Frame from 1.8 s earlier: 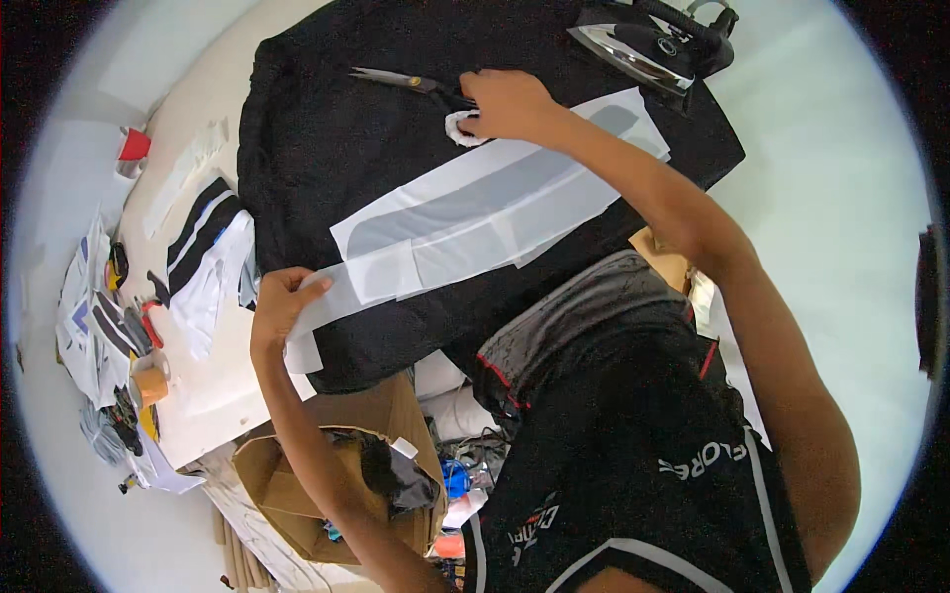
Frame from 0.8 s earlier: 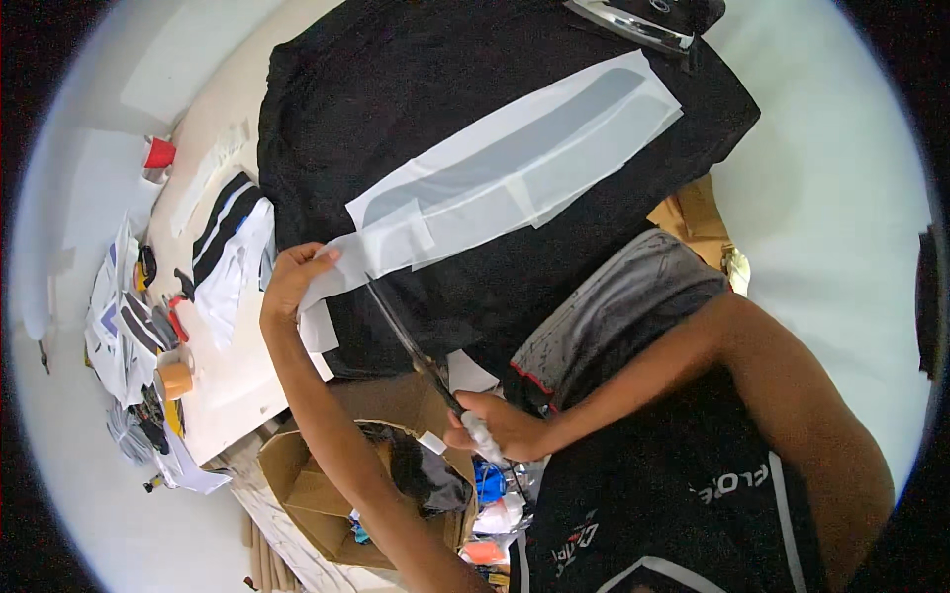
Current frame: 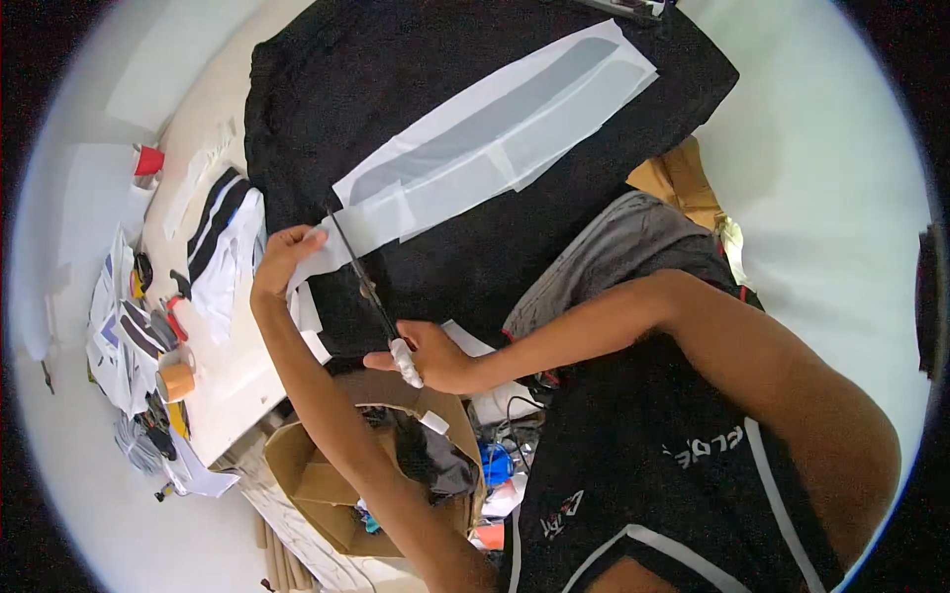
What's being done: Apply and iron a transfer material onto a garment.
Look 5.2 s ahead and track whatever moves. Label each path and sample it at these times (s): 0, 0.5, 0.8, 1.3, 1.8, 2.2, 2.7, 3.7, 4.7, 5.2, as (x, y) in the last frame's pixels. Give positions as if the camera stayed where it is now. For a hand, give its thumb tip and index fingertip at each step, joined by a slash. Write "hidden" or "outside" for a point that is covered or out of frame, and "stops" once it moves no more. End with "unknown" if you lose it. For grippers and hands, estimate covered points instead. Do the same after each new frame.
scissors with white-wrapped handle: (371, 294) (364, 195) (386, 29) (407, 30) (389, 30) stops
black and chrome steam iron: (631, 7) (631, 7) (631, 7) (631, 7) (631, 7) outside outside (395, 137) (415, 161) (409, 159)
translucent white transfer strip: (312, 255) (272, 272) (262, 337) stops
left hand: (322, 237)/(320, 246) (268, 248)/(259, 244) (396, 229)/(379, 216) (398, 224)/(390, 220) (397, 223)/(390, 219) (406, 237)/(399, 235) (392, 257)/(378, 254) (392, 410)/(394, 388) (433, 360)/(442, 341) (454, 331)/(454, 320)
right hand: (370, 361)/(406, 356) (401, 287)/(426, 264) (409, 73)/(433, 38) (420, 46)/(430, 19) outside outside outside (294, 200)/(338, 130) (343, 216)/(380, 168) (333, 200)/(376, 148)

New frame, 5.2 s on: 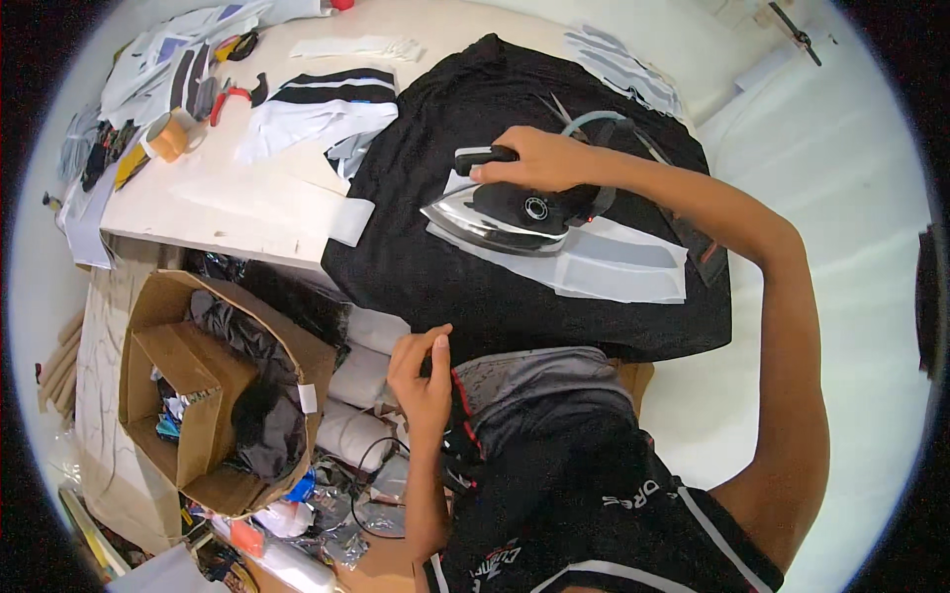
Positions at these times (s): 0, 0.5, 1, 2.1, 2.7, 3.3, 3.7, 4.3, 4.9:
black and chrome steam iron: (508, 209) (506, 194) (497, 214) (493, 222) (499, 214) (495, 215) (498, 204) (509, 196) (506, 217)
left hand: (439, 337)/(443, 330) (440, 339)/(445, 331) (432, 345)/(436, 337) (593, 392)/(592, 387) (580, 398)/(577, 395) (487, 293)/(479, 264) (489, 287)/(479, 257) (490, 322)/(487, 303) (488, 325)/(483, 309)
right hand: (474, 178)/(519, 183) (465, 163)/(511, 173) (451, 193)/(493, 190) (450, 201)/(485, 191) (460, 188)/(484, 175) (448, 193)/(483, 181) (454, 172)/(495, 175) (467, 162)/(504, 165) (460, 195)/(496, 187)

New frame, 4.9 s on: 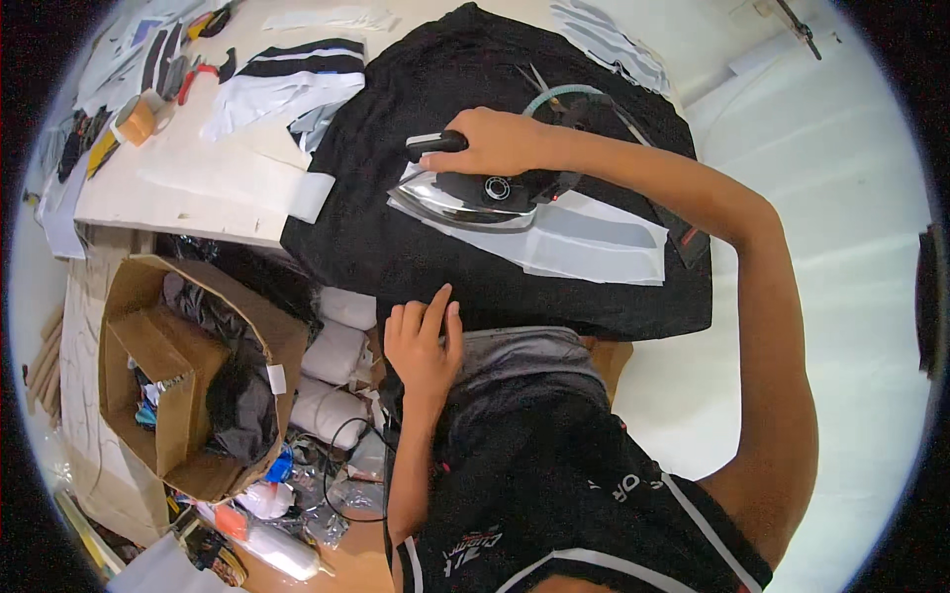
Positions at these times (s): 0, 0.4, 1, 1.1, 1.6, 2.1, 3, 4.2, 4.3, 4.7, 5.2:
black and chrome steam iron: (475, 190) (478, 191) (493, 170) (507, 164) (615, 211) (614, 232) (564, 244) (581, 223) (571, 222) (553, 232) (548, 227)
left hand: (452, 304)/(447, 288) (442, 265)/(434, 236) (445, 261)/(438, 230) (443, 258)/(436, 227) (428, 238)/(410, 197) (402, 185)/(404, 135) (396, 185)/(387, 120) (376, 153)/(367, 119) (375, 151)/(365, 119) (377, 153)/(372, 129) (377, 161)/(378, 140)
right hand: (423, 167)/(464, 159) (421, 172)/(464, 161) (433, 138)/(476, 139) (454, 132)/(495, 135) (610, 162)/(625, 169) (599, 199)/(617, 200) (530, 220)/(557, 214) (558, 187)/(584, 182) (546, 189)/(574, 176) (534, 213)/(559, 184) (546, 214)/(577, 218)

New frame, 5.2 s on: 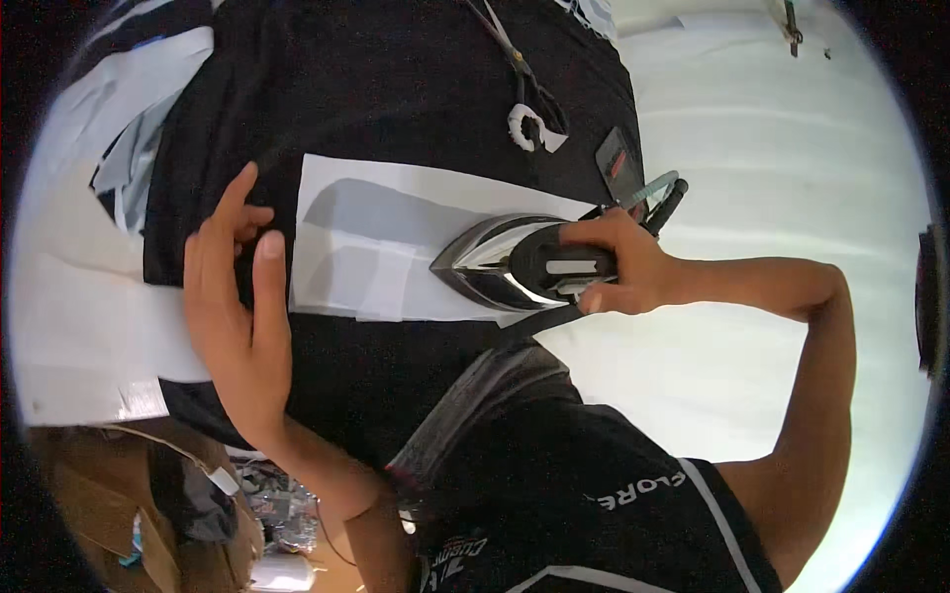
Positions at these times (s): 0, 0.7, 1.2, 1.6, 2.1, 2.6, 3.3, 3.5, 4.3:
black and chrome steam iron: (527, 264) (622, 246) (541, 262) (604, 280) (697, 230) (650, 200) (723, 249) stops
white fabric panel with grey stripe: (423, 237) (423, 237) (423, 237) (423, 237) (423, 237) (468, 225) (609, 290) (604, 282) (515, 336)
left hand: (264, 231)/(251, 174) (587, 278)/(541, 214) (666, 288)/(646, 217) (629, 329)/(586, 233) (443, 258)/(453, 234) (470, 223)/(467, 191) (700, 296)/(677, 266) (705, 317)/(682, 279) (595, 461)/(530, 439)
right hand: (576, 311)/(577, 266) (529, 327)/(531, 273) (497, 281)/(489, 246) (540, 262)/(530, 207) (703, 180)/(705, 203) (643, 155)/(652, 174) (667, 279)/(634, 289) (622, 317)/(579, 313) (614, 315)/(569, 299)

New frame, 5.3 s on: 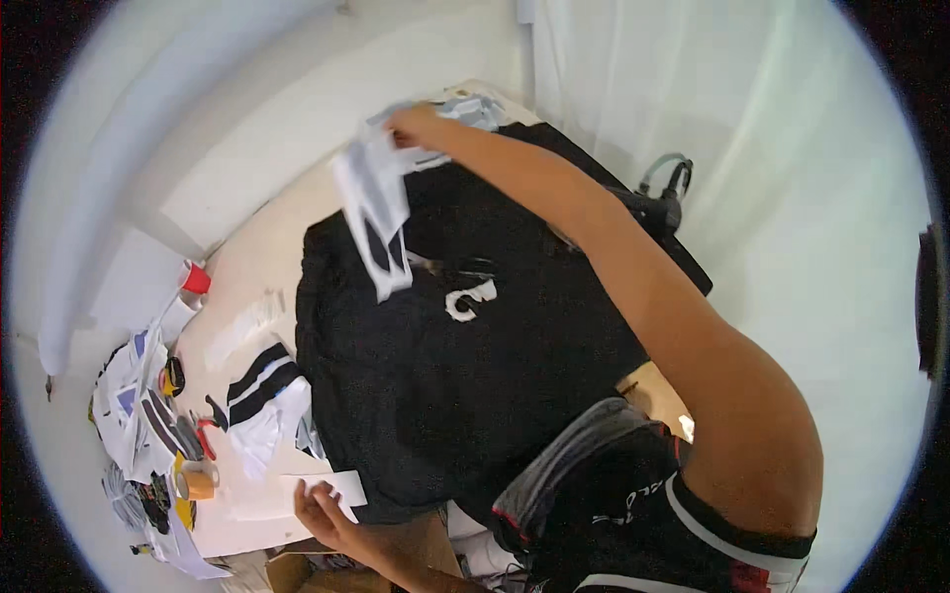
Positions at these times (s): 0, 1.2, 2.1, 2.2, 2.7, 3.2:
white fabric panel with grey stripe: (374, 205) hidden (407, 154) stops
white fabric panel with black stripes: (261, 382) (261, 382) (259, 379) (260, 380) (264, 378) (298, 403)
left hand: (313, 493)/(297, 481) (289, 507)/(288, 493) (256, 395)/(253, 415) (253, 394)/(250, 404) (257, 395)/(256, 398) (253, 370)/(246, 377)
right hand: (385, 141)/(387, 138) (782, 380)/(723, 349) (774, 421)/(676, 386) (781, 387)/(668, 357) (555, 436)/(536, 428) (470, 487)/(459, 479)

